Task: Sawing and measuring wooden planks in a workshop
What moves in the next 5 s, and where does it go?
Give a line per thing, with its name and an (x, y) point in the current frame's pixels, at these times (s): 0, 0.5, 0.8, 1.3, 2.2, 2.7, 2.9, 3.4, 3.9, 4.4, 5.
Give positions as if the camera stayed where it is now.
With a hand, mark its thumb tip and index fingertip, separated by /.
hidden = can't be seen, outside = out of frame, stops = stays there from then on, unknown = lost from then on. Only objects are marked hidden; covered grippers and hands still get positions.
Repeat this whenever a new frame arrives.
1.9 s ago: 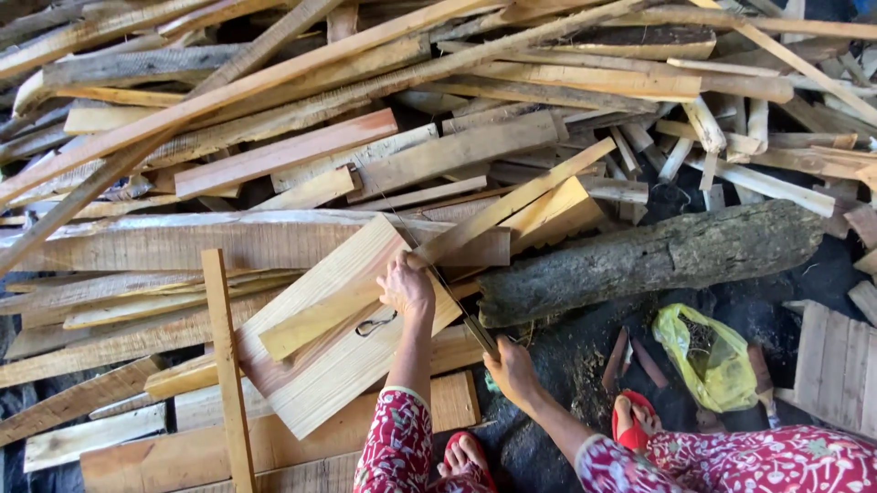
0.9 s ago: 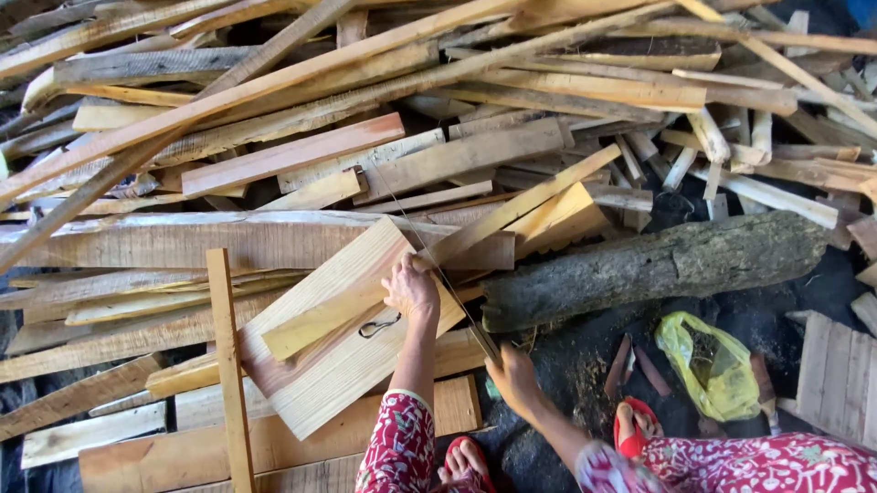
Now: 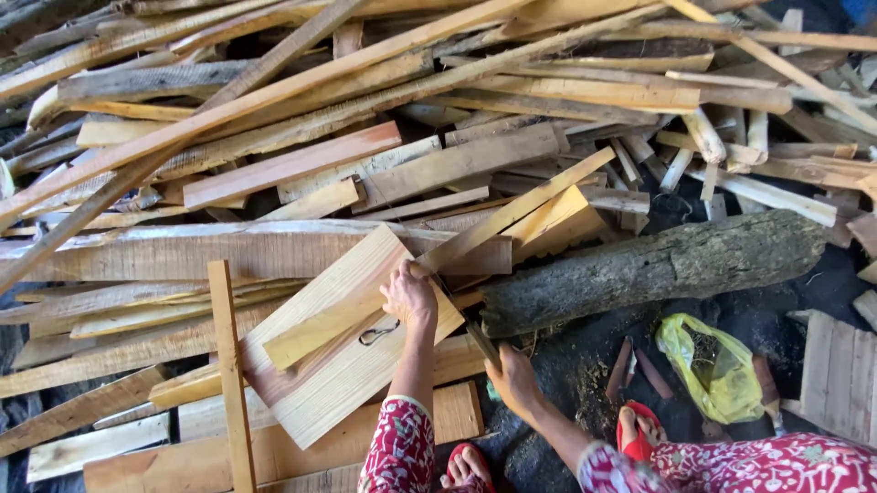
hand saw with thin metal frame: (438, 275) (455, 304) (436, 274) (451, 304) (437, 277) (434, 275) (452, 303) (437, 277) (436, 278) (450, 300) (435, 276)
right hand: (487, 364)/(495, 368) (494, 380)/(502, 386) (487, 366)/(493, 370) (495, 381)/(503, 385) (488, 368)/(493, 370) (484, 358)/(490, 357) (498, 383)/(504, 388) (489, 364)/(496, 366) (484, 356)/(489, 357) (496, 378)/(500, 382) (488, 365)/(496, 370)

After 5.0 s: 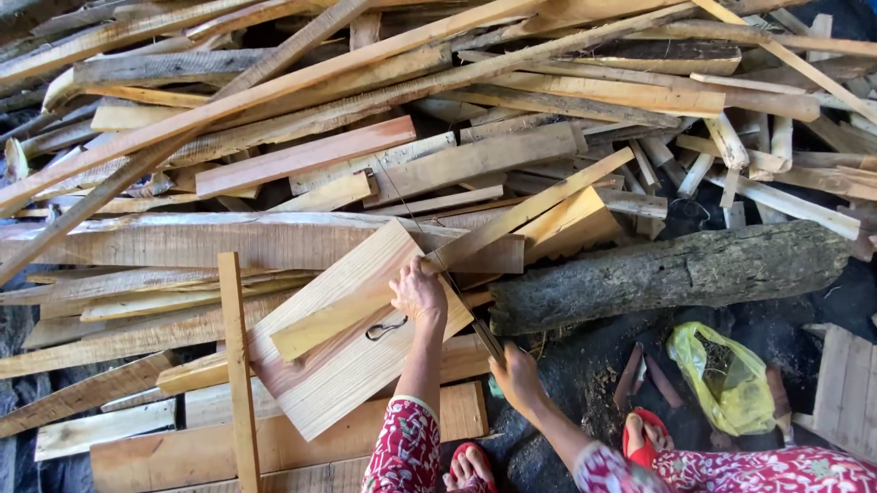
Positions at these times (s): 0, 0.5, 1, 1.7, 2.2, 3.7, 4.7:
hand saw with thin metal frame: (444, 271) (443, 269) (461, 298) (444, 274) (462, 301) (461, 294) (446, 270)
right hand: (494, 363)/(502, 368) (495, 363)/(502, 367) (504, 380)/(509, 384) (495, 363)/(498, 363) (504, 383)/(509, 386) (503, 376)/(510, 382) (496, 361)/(495, 351)

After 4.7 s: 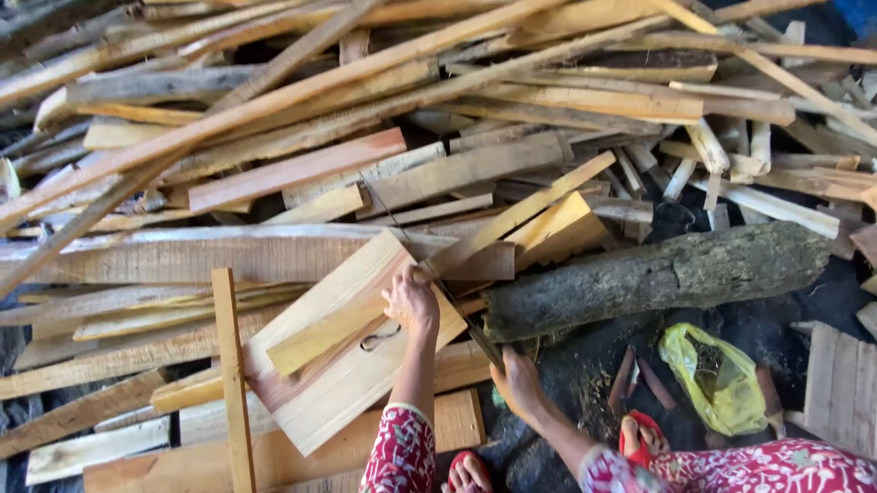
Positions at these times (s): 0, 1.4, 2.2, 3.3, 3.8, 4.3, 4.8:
hand saw with thin metal frame: (440, 281) (440, 282) (451, 301) (454, 304) (445, 289) (439, 280) (459, 314)
right hand: (491, 370)/(491, 360) (500, 377)/(504, 376) (502, 384)/(504, 382) (499, 383)/(503, 384) (494, 380)/(497, 381) (492, 374)/(495, 373) (501, 390)/(505, 392)

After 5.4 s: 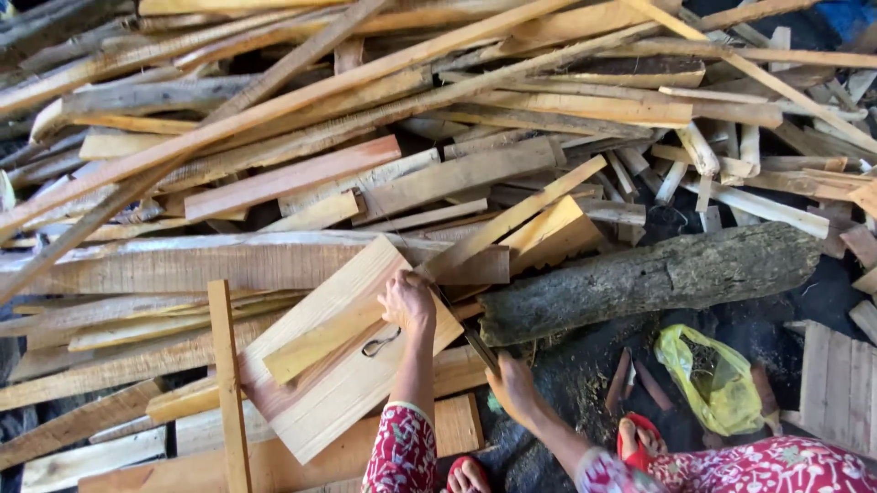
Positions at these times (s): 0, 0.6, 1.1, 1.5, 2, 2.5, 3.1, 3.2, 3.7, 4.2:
hand saw with thin metal frame: (438, 289) (435, 284) (437, 287) (450, 306) (446, 298) (435, 283) (446, 298) (434, 280) (455, 312) (445, 295)

